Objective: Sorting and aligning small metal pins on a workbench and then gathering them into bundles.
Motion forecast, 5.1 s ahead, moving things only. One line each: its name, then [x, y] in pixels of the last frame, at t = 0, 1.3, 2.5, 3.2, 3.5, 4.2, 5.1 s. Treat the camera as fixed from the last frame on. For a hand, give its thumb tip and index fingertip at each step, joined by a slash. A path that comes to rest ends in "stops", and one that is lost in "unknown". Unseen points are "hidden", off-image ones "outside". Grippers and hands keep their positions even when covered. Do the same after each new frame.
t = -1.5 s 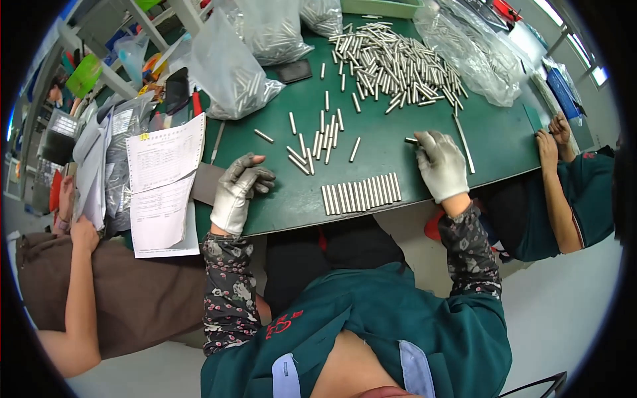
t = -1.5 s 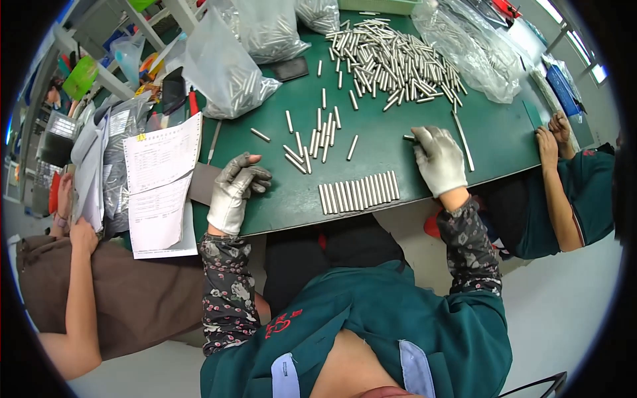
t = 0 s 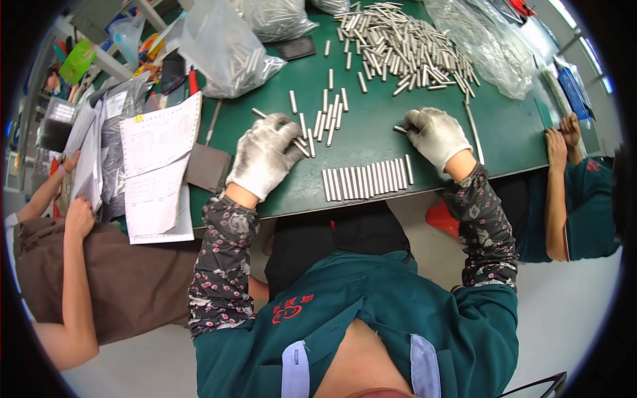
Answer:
bundle of metal pins: [367, 179] [367, 179] [363, 180] [366, 180] [363, 179] [368, 182] [388, 176]
left hand: [298, 152]/[296, 134] [282, 171]/[278, 156] [293, 181]/[301, 176] [306, 181]/[297, 157] [317, 197]/[312, 163] [325, 208]/[332, 168] [364, 197]/[358, 163]
right hand: [413, 130]/[412, 128] [422, 164]/[425, 160] [416, 164]/[405, 154] [420, 165]/[409, 157] [415, 171]/[399, 155] [408, 196]/[403, 157] [431, 164]/[428, 140]

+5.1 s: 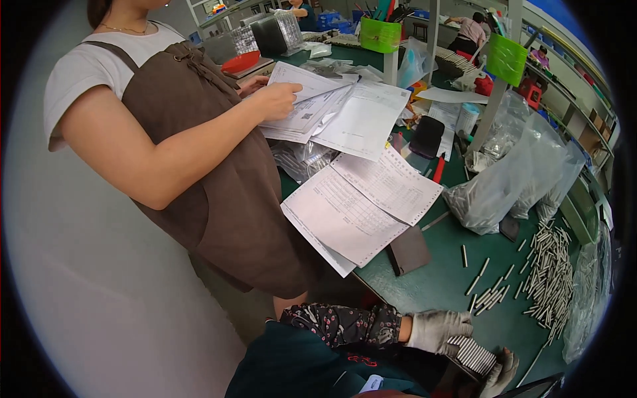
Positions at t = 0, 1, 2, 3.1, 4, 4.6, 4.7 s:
bundle of metal pins: [472, 355] hidden [477, 360] [465, 350] [468, 343] [459, 348] [464, 345]
left hand: [451, 357]/[470, 335] [452, 347]/[465, 332] [452, 365]/[459, 355] [434, 328]/[449, 314] [459, 346]/[473, 331] [437, 368]/[436, 372] [452, 348]/[454, 365]
right hand: [492, 367]/[503, 351] [505, 364]/[505, 363] [504, 366]/[505, 362] [503, 356]/[505, 351] [465, 343]/[473, 335] [462, 345]/[468, 341] [460, 347]/[465, 343]

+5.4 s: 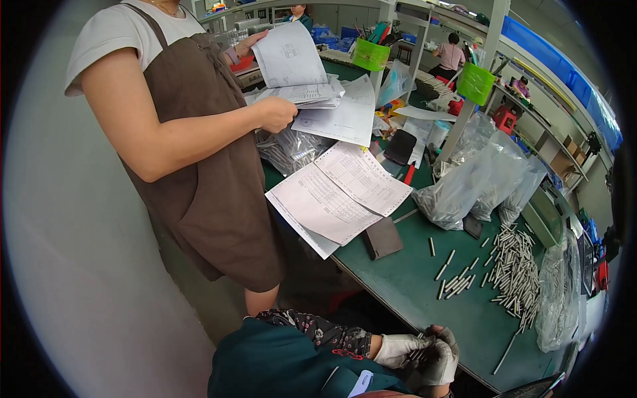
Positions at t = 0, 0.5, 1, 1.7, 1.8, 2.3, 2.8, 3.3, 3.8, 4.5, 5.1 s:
bundle of metal pins: [423, 350] [438, 329] [449, 303] [447, 319] [445, 317] [448, 323] [436, 325] [438, 291] [447, 302] [466, 323] [478, 322]
left hand: [431, 343]/[436, 349] [438, 353]/[443, 343] [451, 327]/[466, 309] [458, 331]/[462, 330] [456, 332]/[461, 327] [449, 348]/[458, 351] [433, 334]/[452, 318] [434, 307]/[450, 286] [438, 322]/[456, 298] [438, 289]/[441, 268] [408, 277]/[417, 255]
right hand: [436, 340]/[432, 330] [479, 329]/[472, 309] [442, 305]/[456, 294] [438, 301]/[440, 294] [437, 300]/[438, 293] [449, 304]/[440, 305] [464, 283]/[451, 290] [442, 300]/[448, 291] [447, 291]/[450, 292] [471, 311]/[470, 315] [488, 307]/[484, 310]

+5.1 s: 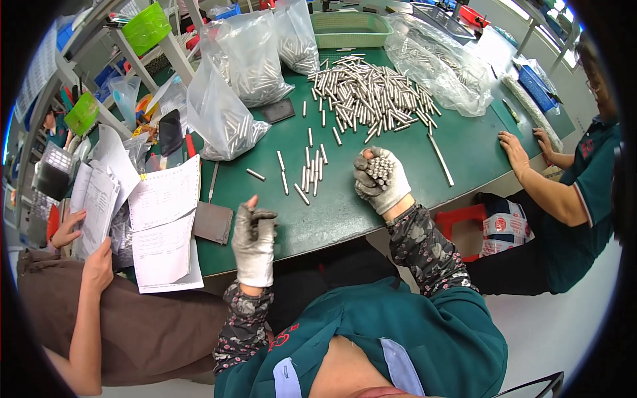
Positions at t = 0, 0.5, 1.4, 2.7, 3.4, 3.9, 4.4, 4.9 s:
bundle of metal pins: [378, 169] [334, 204] [348, 200] [358, 203] [369, 199] [280, 205] [269, 221] [272, 225]
folded brown sandpaper: [212, 222] [212, 222] [212, 222] [212, 222] [263, 219] [264, 223] [267, 240] [272, 243]
left hand: [266, 219]/[252, 196] [321, 210]/[323, 186] [291, 192]/[289, 175] [275, 225]/[251, 211] [285, 245]/[255, 216] [292, 244]/[231, 204] [282, 235]/[229, 203] [291, 238]/[231, 203]
right hand: [373, 148]/[370, 156] [323, 176]/[313, 186] [334, 180]/[335, 189] [343, 178]/[350, 187] [363, 183]/[366, 183] [270, 201]/[271, 200] [262, 227]/[254, 219] [261, 232]/[258, 223]

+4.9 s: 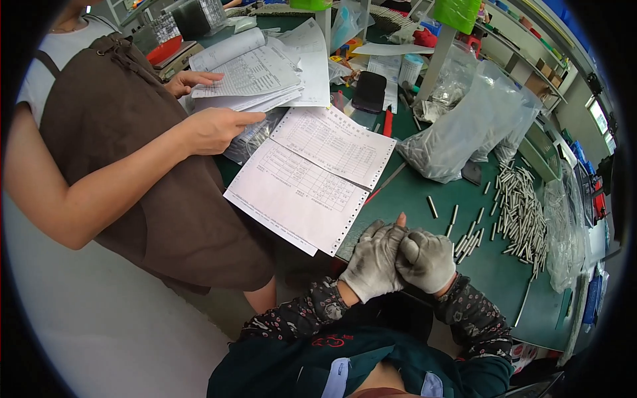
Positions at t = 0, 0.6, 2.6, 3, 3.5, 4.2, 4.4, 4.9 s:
bundle of metal pins: [415, 257] [422, 235] [446, 239] [439, 271] [484, 260] [459, 119] [446, 113] hidden
folded brown sandpaper: [400, 269] [407, 259] [414, 246] stops
left hand: [409, 274]/[399, 211] [409, 269]/[399, 209] [413, 275]/[413, 216] [472, 283]/[471, 266] [474, 242]/[476, 208] [415, 104]/[421, 106] [419, 104]/[429, 107] [440, 97]/[465, 98]
right hand: [400, 254]/[406, 246] [405, 238]/[413, 232] [456, 217]/[448, 221] [436, 252]/[422, 240] [497, 222]/[489, 228] [448, 100]/[449, 110] [439, 95]/[442, 98] [440, 319]/[450, 301]

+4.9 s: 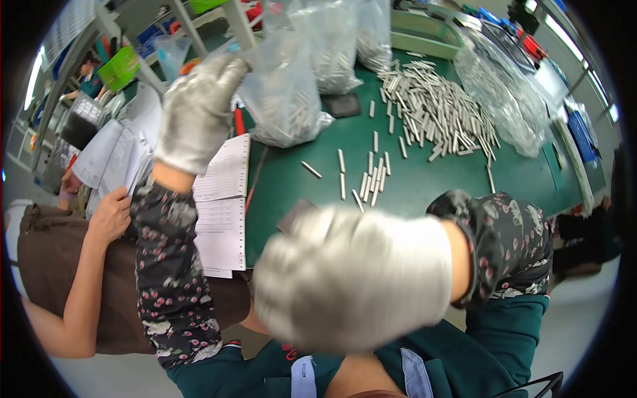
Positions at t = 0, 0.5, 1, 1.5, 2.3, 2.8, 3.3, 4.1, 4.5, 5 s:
folded brown sandpaper: [298, 216] [315, 227] [280, 191] stops
small cluster of metal pins: [373, 180] [373, 180] [370, 183] [382, 211] [390, 208] [389, 208] [387, 206] [396, 211] [403, 213] [407, 216]
left hand: [222, 85]/[246, 64] [316, 242]/[300, 190] [369, 202]/[338, 151] [376, 228]/[373, 194] [381, 226]/[376, 196] [379, 225]/[377, 198] [378, 224]/[376, 201] [372, 229]/[378, 205] [370, 227]/[382, 198] [376, 229]/[384, 221]
right hand: [288, 311]/[293, 288] [407, 268]/[403, 258] [376, 173]/[370, 154] [392, 225]/[386, 199] [409, 217]/[402, 210] [415, 215]/[405, 207] [411, 209]/[413, 202] [397, 216]/[400, 202] [402, 220]/[401, 199] [405, 226]/[405, 206]

